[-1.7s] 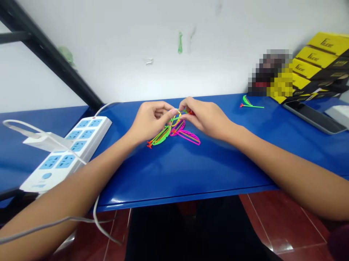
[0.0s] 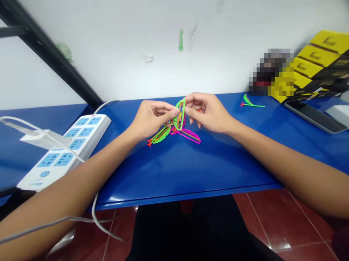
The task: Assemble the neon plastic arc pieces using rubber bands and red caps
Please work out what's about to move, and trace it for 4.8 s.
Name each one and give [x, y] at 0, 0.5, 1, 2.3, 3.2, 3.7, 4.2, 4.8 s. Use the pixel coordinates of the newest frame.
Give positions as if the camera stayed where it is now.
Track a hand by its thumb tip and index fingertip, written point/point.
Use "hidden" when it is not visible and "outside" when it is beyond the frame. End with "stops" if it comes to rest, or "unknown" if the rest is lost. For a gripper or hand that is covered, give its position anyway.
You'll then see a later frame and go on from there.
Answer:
green plastic arc: [179, 115] [182, 122] [174, 128] [177, 131] [162, 113] hidden hidden hidden
pink plastic arc: [190, 136] [190, 136] [190, 136] [190, 136] [190, 136] [186, 136] [184, 137] [181, 123]
tan rubber band: hidden [183, 120] [178, 124] [185, 124] [212, 111] hidden hidden hidden
left hand: [184, 112]/[179, 115] [187, 119]/[179, 125] [181, 130]/[170, 136] [185, 131]/[171, 136] [161, 114]/[161, 112] [164, 112]/[164, 110] [168, 114]/[167, 113] [188, 123]/[181, 131]
right hand: [178, 114]/[181, 112] [182, 106]/[188, 110] [178, 107]/[185, 111] [179, 109]/[187, 118] [210, 104]/[212, 106] [196, 146]/[202, 137] [194, 147]/[198, 136] [184, 128]/[193, 126]

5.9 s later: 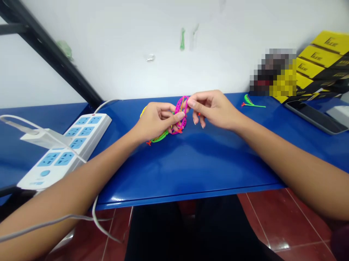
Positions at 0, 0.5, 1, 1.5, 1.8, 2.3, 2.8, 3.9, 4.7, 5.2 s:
pink plastic arc: [182, 109] [185, 117] [181, 124] [181, 124] [181, 121] [180, 114] [170, 106] [169, 115] [169, 103] [165, 103]
tan rubber band: hidden hidden [181, 124] [182, 123] [184, 122] [184, 119] [177, 119] hidden [205, 99] hidden
left hand: [193, 116]/[181, 122] [194, 120]/[185, 123] [188, 115]/[181, 122] [190, 115]/[181, 121] [188, 114]/[180, 121] [184, 107]/[177, 114] [174, 89]/[170, 103] [181, 114]/[179, 116] [173, 104]/[169, 103] [168, 101]/[166, 100]
right hand: [183, 105]/[187, 113] [183, 113]/[189, 114] [183, 110]/[190, 113] [182, 109]/[186, 113] [183, 109]/[189, 114] [181, 109]/[193, 117] [175, 116]/[182, 126] [198, 93]/[201, 104] [204, 103]/[204, 105] [209, 104]/[205, 101]

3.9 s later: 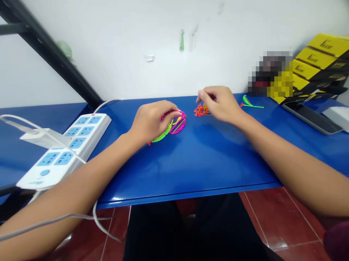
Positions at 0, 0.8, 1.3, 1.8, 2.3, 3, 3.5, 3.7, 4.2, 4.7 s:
pink plastic arc: [168, 115] [169, 104] [164, 104] [161, 110] stops
pink plastic arc: [179, 125] [179, 125] [179, 125] [178, 128] [185, 129] [187, 117] [188, 112] [183, 110] [185, 107] [185, 125]
green plastic arc with red cap: [162, 135] [162, 135] [162, 135] [162, 135] [158, 138] [165, 128] [175, 129] [187, 135] [198, 140] [198, 140]
yellow plastic arc: hidden [157, 134] [157, 134] [157, 134] hidden hidden [178, 138] [177, 137] [174, 134] [170, 131]
yellow plastic arc: hidden [176, 117] [176, 117] [176, 117] [183, 120] [184, 121] [183, 119] [172, 114] stops
green plastic arc: hidden hidden hidden hidden hidden hidden hidden [155, 122] [153, 129] [151, 135]
left hand: [180, 115]/[178, 117] [173, 105]/[169, 104] [168, 102]/[166, 101] [162, 106]/[161, 100] [178, 127]/[158, 130] [165, 135]/[162, 135] [170, 135]/[173, 133] [185, 141]/[185, 139] [187, 131]/[185, 127] [159, 119]/[152, 121]
right hand: [197, 94]/[200, 105] [203, 104]/[203, 106] [208, 105]/[203, 102] [179, 132]/[173, 129] [183, 137]/[184, 129] [184, 123]/[195, 121] [181, 118]/[192, 119] [177, 117]/[187, 121] [181, 112]/[188, 117] [178, 139]/[190, 132]

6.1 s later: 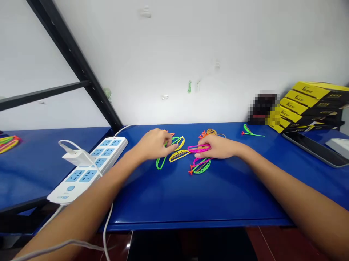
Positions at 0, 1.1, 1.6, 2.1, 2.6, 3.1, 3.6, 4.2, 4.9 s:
pink plastic arc: [198, 149] [200, 152] [194, 151] [196, 146] [194, 147] [197, 152] [196, 143] [184, 142] [165, 134]
yellow plastic arc: [179, 155] [179, 155] [176, 154] [176, 153] [199, 160] stops
yellow plastic arc: [180, 144] [180, 144] [180, 144] [180, 144] [180, 144] [180, 144] [173, 147] stops
green plastic arc: [176, 140] [176, 140] [176, 140] [176, 140] [176, 140] [176, 140] [176, 140] [183, 136] [159, 142]
green plastic arc: [161, 162] [159, 140] [171, 145] [167, 156] [167, 156] [170, 150] [167, 150] [163, 150] [163, 150]
left hand: [179, 148]/[168, 152] [167, 144]/[158, 125] [180, 144]/[171, 128] [181, 140]/[176, 136] [182, 143]/[180, 141] [179, 142]/[177, 135] [180, 142]/[175, 129] [162, 152]/[156, 128] [160, 144]/[149, 133]
right hand: [194, 159]/[207, 155] [198, 165]/[210, 156] [186, 159]/[188, 157] [195, 148]/[190, 147] [190, 152]/[188, 151] [195, 157]/[206, 155] [199, 144]/[194, 140] [192, 141]/[182, 137] [172, 138]/[167, 142]

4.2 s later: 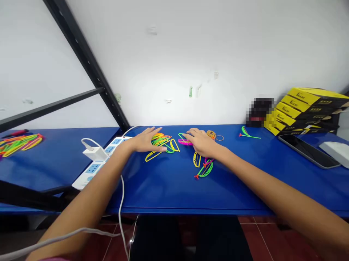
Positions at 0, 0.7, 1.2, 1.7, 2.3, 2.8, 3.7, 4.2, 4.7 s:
pink plastic arc: [185, 142] [167, 134] [193, 141] [190, 139] [179, 129] [190, 143] [188, 154] [188, 137] [182, 142]
green plastic arc: [183, 136] [163, 141] [164, 140] hidden hidden hidden hidden hidden hidden
tan rubber band: hidden hidden hidden hidden hidden [191, 143] [195, 143] [198, 137] [210, 134]
left hand: [165, 150]/[160, 129] [163, 143]/[154, 133] [193, 140]/[194, 136] [191, 141]/[194, 136] [179, 130]/[178, 131] [193, 140]/[192, 143] [196, 146]/[189, 154] [192, 134]/[185, 143] [182, 135]/[182, 139]
right hand: [193, 141]/[184, 137] [174, 138]/[170, 141] [196, 144]/[193, 140] [192, 136]/[196, 144] [200, 133]/[202, 138] [200, 133]/[198, 135] [198, 134]/[198, 136] [203, 134]/[205, 135] [212, 132]/[212, 135]

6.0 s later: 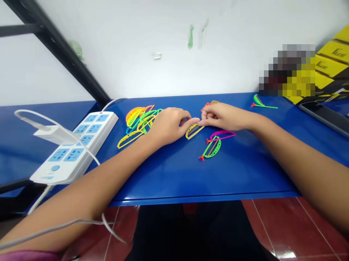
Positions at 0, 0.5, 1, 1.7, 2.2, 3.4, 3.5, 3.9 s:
pink plastic arc: [222, 135] [222, 135] [222, 135] [222, 135] [222, 135] [222, 135] [222, 135] [228, 140]
yellow plastic arc: [194, 130] [190, 107] [191, 116] [192, 112] [195, 117] [180, 104] [183, 108] [184, 119]
left hand: [198, 120]/[191, 124] [194, 102]/[188, 107] [201, 109]/[190, 118] [199, 105]/[192, 112] [202, 113]/[193, 118] [182, 98]/[176, 105] [187, 107]/[181, 112] [184, 116]/[181, 116]
right hand: [197, 126]/[207, 123] [193, 106]/[201, 106] [194, 101]/[205, 105] [203, 106]/[204, 107] [191, 110]/[195, 110] [210, 101]/[211, 103] [211, 103]/[213, 105] [215, 150]/[220, 138]

